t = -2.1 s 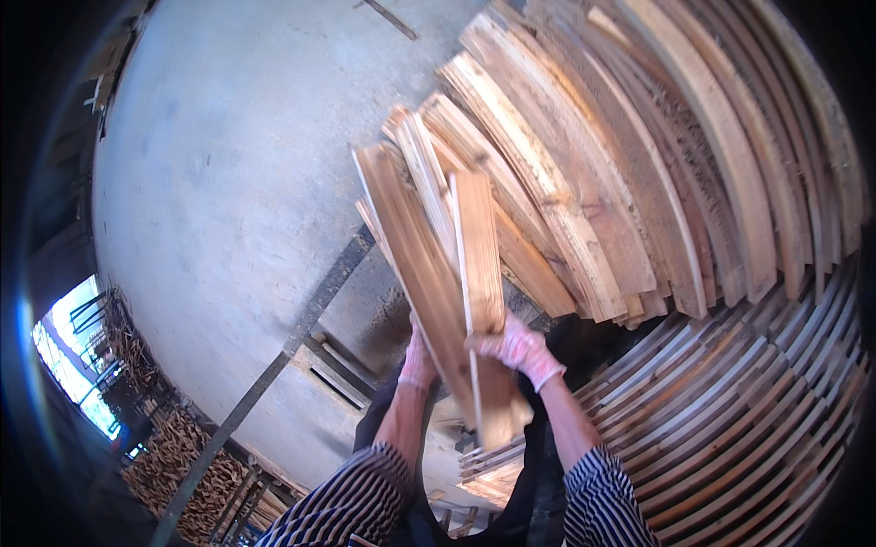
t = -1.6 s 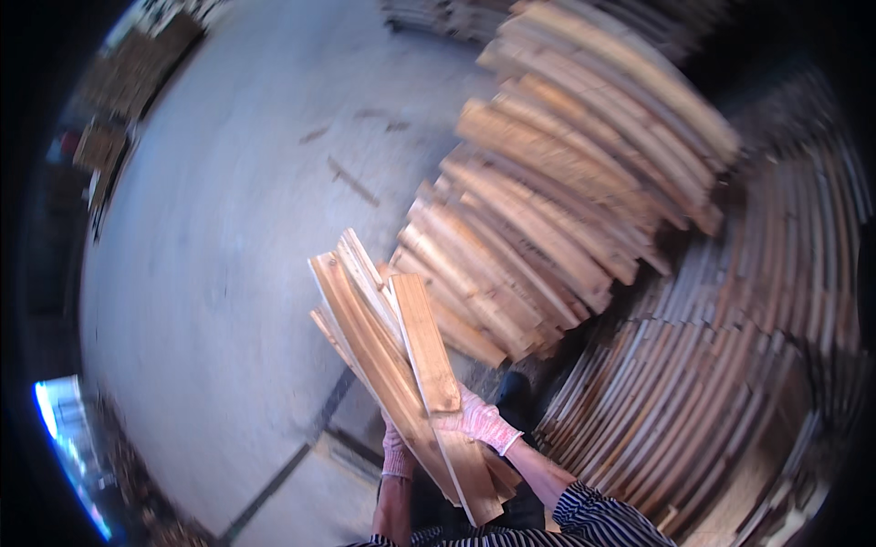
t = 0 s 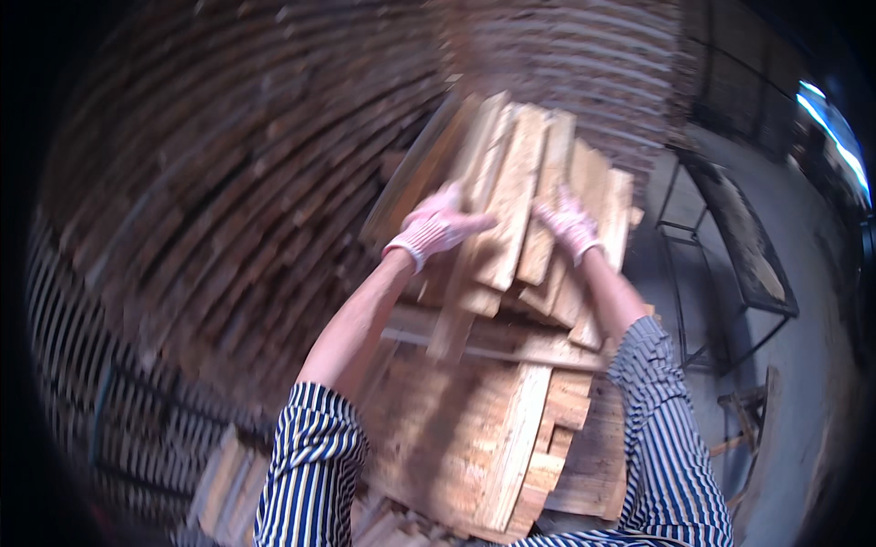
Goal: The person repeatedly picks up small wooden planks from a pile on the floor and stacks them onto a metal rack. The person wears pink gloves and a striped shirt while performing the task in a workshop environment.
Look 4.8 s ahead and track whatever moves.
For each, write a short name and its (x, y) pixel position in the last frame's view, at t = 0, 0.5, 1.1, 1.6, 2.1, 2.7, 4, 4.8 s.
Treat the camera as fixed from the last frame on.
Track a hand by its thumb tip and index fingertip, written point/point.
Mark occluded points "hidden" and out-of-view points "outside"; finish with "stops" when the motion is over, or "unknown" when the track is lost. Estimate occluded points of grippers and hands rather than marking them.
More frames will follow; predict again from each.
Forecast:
bundle of short wooden planks: (509, 205) (523, 188) stops
bundle of pale wooden planks: (253, 489) (253, 489) (253, 489) (243, 485) (245, 485) (252, 504) (300, 542) (240, 449)
left hand: (492, 228)/(455, 186) outside (250, 525)/(258, 520) (219, 461)/(254, 471) (229, 464)/(252, 475) (251, 507)/(264, 517) outside (258, 543)/(250, 497)
right hand: (529, 208)/(561, 185) (472, 277)/(464, 236) (247, 442)/(252, 420) (248, 407)/(252, 411) (264, 415)/(263, 412) (219, 466)/(201, 445) (309, 535)/(320, 538) outside/(322, 496)

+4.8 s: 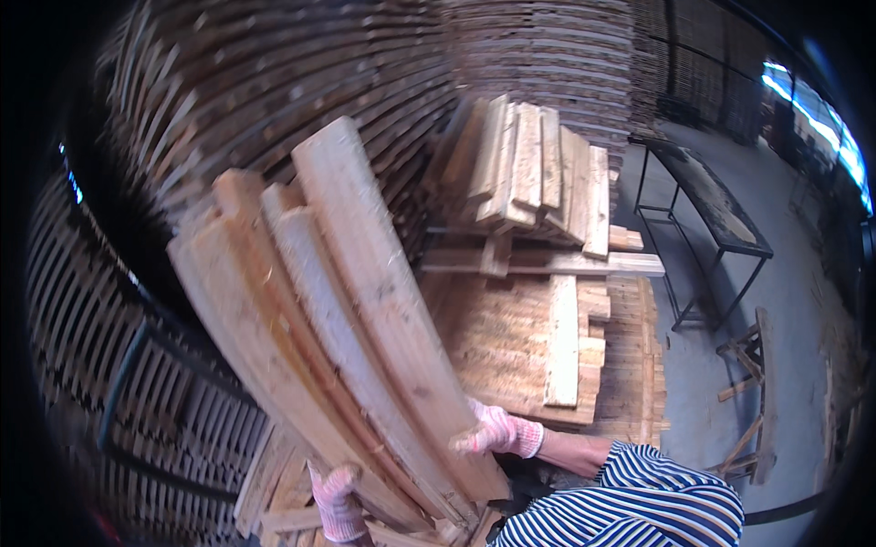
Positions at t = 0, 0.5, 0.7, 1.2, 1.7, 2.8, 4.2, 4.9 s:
bundle of pale wooden planks: (342, 342) (458, 130) (481, 139) (485, 133) stops
small bundle of wooden planks: hidden hidden hidden (336, 513) (354, 521) (327, 505) (356, 544) (348, 466)
left hand: (349, 469)/(327, 431) (447, 86)/(430, 88) (474, 187)/(465, 173) (418, 538)/outside (415, 535)/outside (339, 533)/(352, 521) outside/(385, 546) (355, 500)/(360, 484)
right hand: (448, 451)/(422, 391) (479, 105)/(493, 104) (462, 153)/(478, 130) (400, 262)/(387, 215) (362, 482)/(338, 465) (363, 489)/(341, 480) (400, 528)/(404, 508) (402, 513)/(390, 454)

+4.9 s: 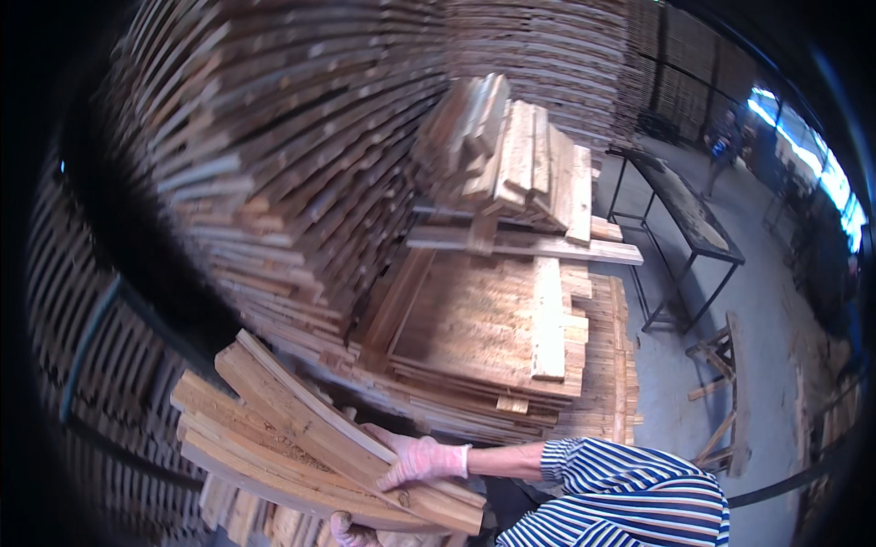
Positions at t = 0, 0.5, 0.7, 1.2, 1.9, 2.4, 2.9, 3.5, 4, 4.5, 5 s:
small bundle of wooden planks: (322, 440) (435, 114) (445, 79) (441, 102) hidden hidden hidden hidden hidden (435, 101) (435, 101)
bundle of rough wooden planks: (247, 467) (247, 467) (247, 467) (247, 467) (247, 467) (247, 464) (257, 479) (305, 518) (331, 530) (234, 421) (471, 107)
left hand: (328, 478)/(333, 462) (408, 100)/(418, 114) (440, 36)/(423, 38) (451, 173)/(448, 148) outside/(211, 483) (255, 462)/(287, 455) (262, 488)/(268, 468) (318, 534)/(331, 520) outside (333, 541)/(289, 516) (436, 149)/(399, 132)
right hand: (380, 491)/(365, 428) (450, 189)/(473, 137) (450, 67)/(464, 81) (439, 108)/(447, 99) (299, 425)/(277, 406) (228, 428)/(225, 414) (239, 453)/(249, 434) (319, 514)/(306, 481) (346, 517)/(340, 505) (370, 515)/(325, 438) (546, 164)/(522, 120)

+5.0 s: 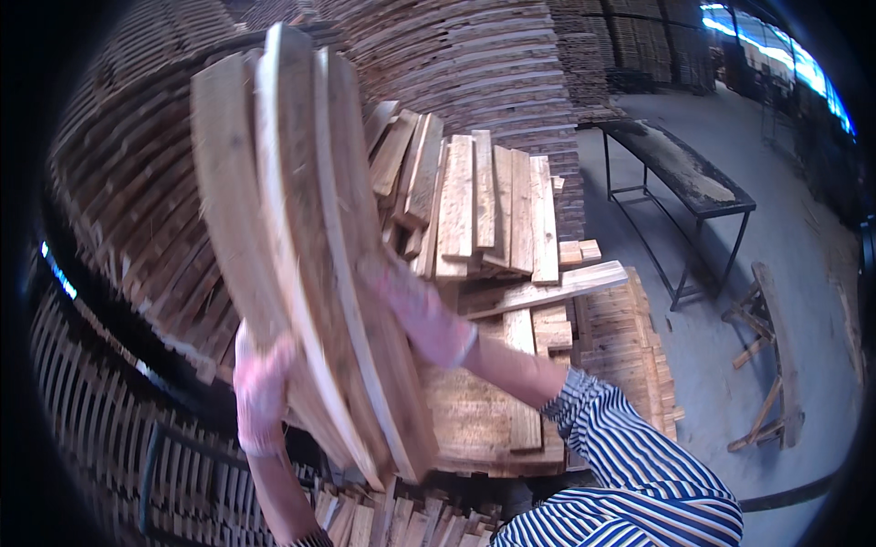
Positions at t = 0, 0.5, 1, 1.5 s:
bundle of rough wooden planks: (312, 267) (465, 189) (435, 203) (435, 203)
left hand: (292, 337)/(274, 307) (475, 225)/(441, 187) (474, 253)/(445, 217) outside
right hand: (409, 292)/(375, 244) (491, 215)/(510, 196) (516, 223)/(517, 207) (414, 311)/(404, 276)

